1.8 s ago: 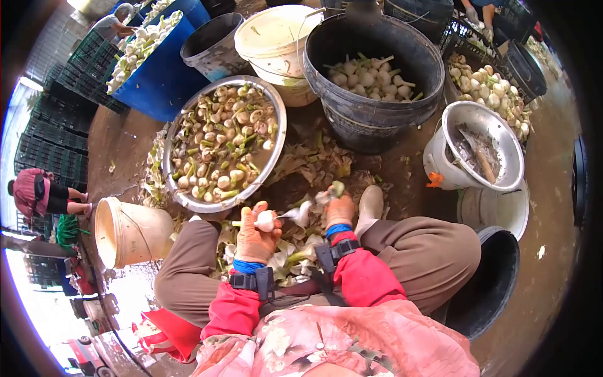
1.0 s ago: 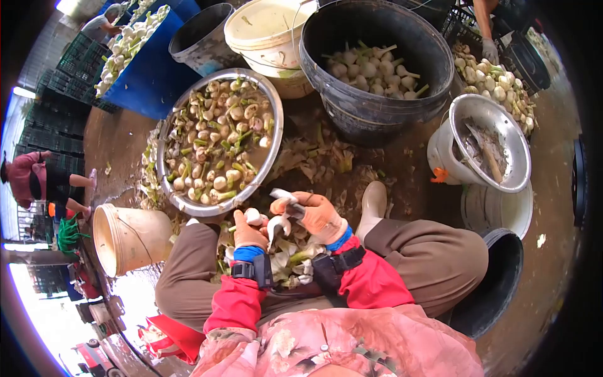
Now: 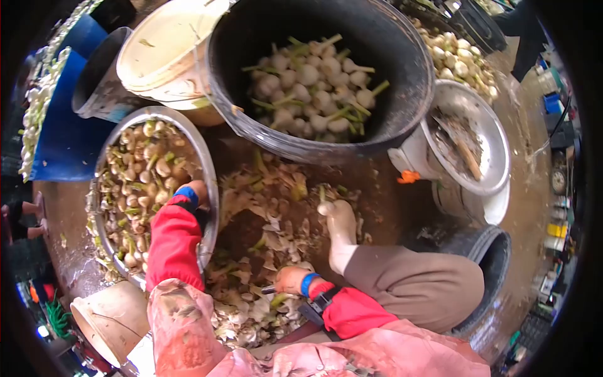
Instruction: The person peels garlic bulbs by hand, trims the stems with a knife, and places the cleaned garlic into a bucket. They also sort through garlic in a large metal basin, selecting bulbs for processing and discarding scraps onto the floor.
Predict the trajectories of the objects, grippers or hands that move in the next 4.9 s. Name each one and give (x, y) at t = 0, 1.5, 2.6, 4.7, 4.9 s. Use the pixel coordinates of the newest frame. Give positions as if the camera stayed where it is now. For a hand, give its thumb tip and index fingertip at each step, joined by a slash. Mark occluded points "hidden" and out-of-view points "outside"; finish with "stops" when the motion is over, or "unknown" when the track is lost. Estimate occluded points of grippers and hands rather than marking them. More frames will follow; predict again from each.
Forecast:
small peeling knife: (269, 289) (264, 250) (262, 298) (267, 270) (265, 268)
white garlic bulb: hidden (203, 327) (239, 304) hidden hidden
left hand: (209, 203)/(208, 199) (187, 333)/(187, 309) (217, 307)/(240, 290) (198, 181)/(198, 173) (201, 187)/(199, 174)
right hand: (279, 293)/(280, 290) (259, 246)/(255, 221) (260, 300)/(250, 288) (269, 273)/(261, 260) (272, 270)/(262, 260)

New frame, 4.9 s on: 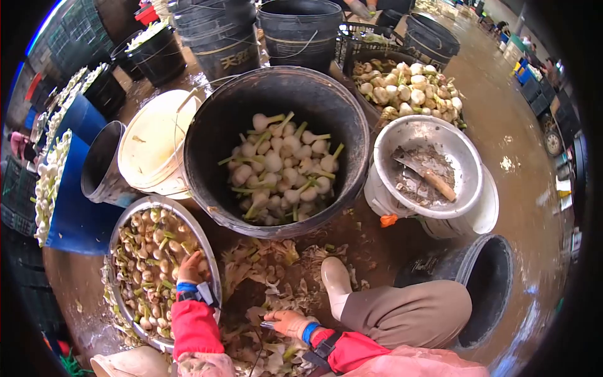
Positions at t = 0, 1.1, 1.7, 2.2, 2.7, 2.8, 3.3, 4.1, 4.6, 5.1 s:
small peeling knife: (268, 324) hidden hidden (272, 314) (262, 332) (258, 334) (273, 320) (280, 306) (278, 312) (277, 311)
large white garlic bulb: hidden (252, 347) (251, 324) (256, 334) (242, 360) (250, 355) (230, 360) (127, 364) hidden hidden
left hand: (204, 263)/(201, 252) (263, 341)/(258, 329) (229, 333)/(235, 323) (233, 329)/(245, 328) (228, 360)/(230, 340) (238, 354)/(234, 339) (212, 369)/(219, 351) (117, 371)/(118, 363) (145, 306)/(140, 299) (155, 302)/(157, 299)
right hand: (274, 325)/(265, 318) (251, 323)/(241, 318) (268, 319)/(259, 306) (271, 314)/(264, 308) (261, 333)/(251, 316) (255, 336)/(247, 321) (276, 318)/(265, 310) (276, 304)/(274, 301) (276, 312)/(272, 308) (275, 311)/(271, 308)

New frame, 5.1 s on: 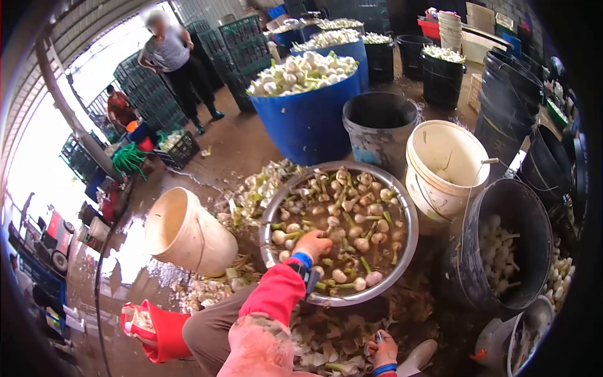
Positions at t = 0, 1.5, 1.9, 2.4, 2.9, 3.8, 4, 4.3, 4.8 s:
small peeling knife: (379, 337) (379, 339) (375, 342) (379, 345) (379, 339) (369, 339) (368, 346) (372, 342) (370, 339)
white garlic bulb with green stem: hidden (372, 354) (368, 346) (357, 339) (364, 333) (351, 351) (351, 346) (350, 340) (348, 342)
left hand: (328, 242)/(329, 242) (377, 361)/(384, 347) (372, 353)/(373, 332) (355, 326)/(366, 326) (362, 317)/(369, 326) (349, 359)/(358, 335) (352, 348)/(354, 330) (343, 329)/(349, 328) (343, 340)/(353, 331)
right hand: (379, 336)/(378, 331) (376, 340)/(381, 326) (374, 340)/(380, 327) (379, 342)/(382, 330) (377, 339)/(384, 327) (370, 341)/(372, 330) (367, 348)/(374, 333) (373, 344)/(379, 333) (370, 343)/(370, 333)

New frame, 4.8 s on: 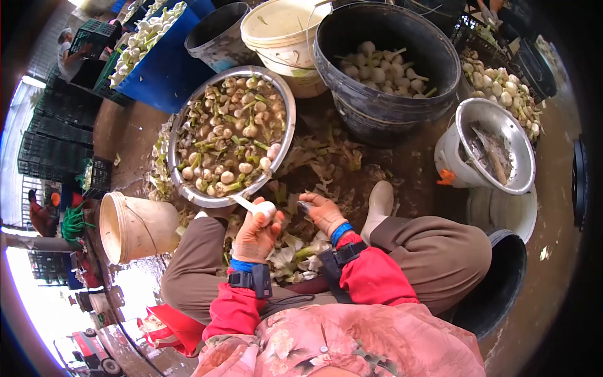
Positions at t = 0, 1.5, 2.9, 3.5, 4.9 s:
small peeling knife: (304, 205) (318, 201) (328, 183) (317, 194) (313, 186)
pinkish garlic bulb: (273, 151) (264, 156) (319, 194) (312, 201) (299, 182)
left hand: (254, 212)/(263, 201) (257, 166)/(258, 151) (304, 208)/(292, 188) (317, 207)/(306, 183) (286, 168)/(302, 173)
right hand: (306, 210)/(301, 200) (319, 200)/(316, 194) (327, 180)/(321, 181) (313, 192)/(312, 180) (309, 187)/(307, 178)

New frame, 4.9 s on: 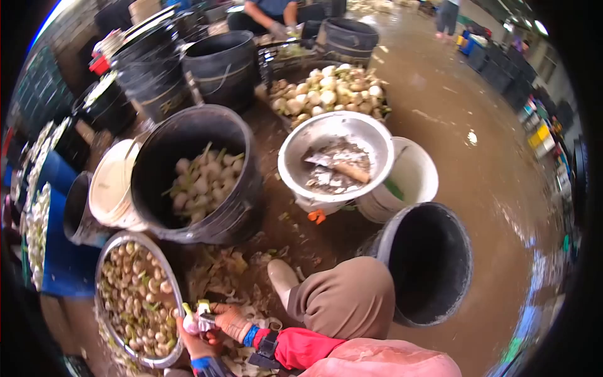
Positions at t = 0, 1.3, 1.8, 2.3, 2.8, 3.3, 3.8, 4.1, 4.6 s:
small peeling knife: (208, 317) (219, 328) (211, 332) (214, 340) (214, 332) (227, 297) (223, 322) (225, 310) (231, 330)
pinkish garlic bulb: (193, 323) (222, 344) (208, 337) (203, 337) (220, 342) (191, 344) (177, 303) (183, 159) (201, 156)
left hand: (180, 316)/(194, 312) (212, 356)/(201, 341) (203, 346)/(194, 336) (196, 350)/(193, 333) (205, 358)/(195, 332) (181, 353)/(183, 347) (158, 314)/(166, 304) (145, 277)/(149, 266) (161, 276)/(156, 271)
right hand: (205, 320)/(199, 314) (219, 327)/(209, 319) (205, 330)/(198, 323) (207, 336)/(197, 330) (212, 334)/(203, 321) (218, 298)/(215, 292) (223, 323)/(215, 318) (229, 316)/(229, 320) (232, 330)/(220, 326)

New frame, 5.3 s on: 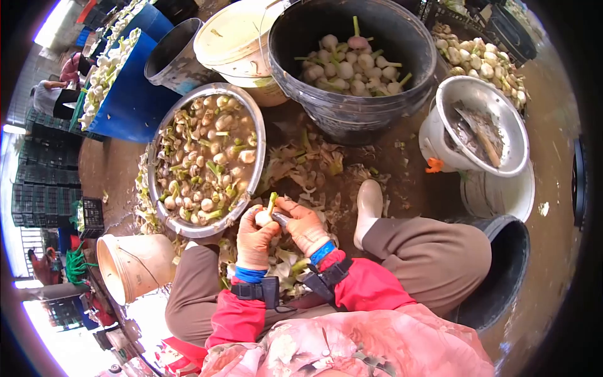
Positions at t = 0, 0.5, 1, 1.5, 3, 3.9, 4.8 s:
small peeling knife: (281, 218) (286, 221) (294, 213) (291, 211) (278, 229) (294, 213) (291, 228)
small garlic bulb: (264, 218) (270, 226) (281, 216) (269, 212) (265, 234) (275, 247) (255, 150)
left hand: (274, 223)/(261, 207) (263, 228)/(269, 210) (289, 218)/(276, 202) (257, 204)/(269, 200) (262, 239)/(268, 225) (276, 253)/(283, 241) (258, 146)/(261, 142)
right hand: (279, 216)/(276, 199) (283, 224)/(278, 206) (284, 213)/(284, 206) (289, 207)/(284, 192) (279, 228)/(270, 213) (299, 213)/(291, 197) (295, 233)/(286, 221)

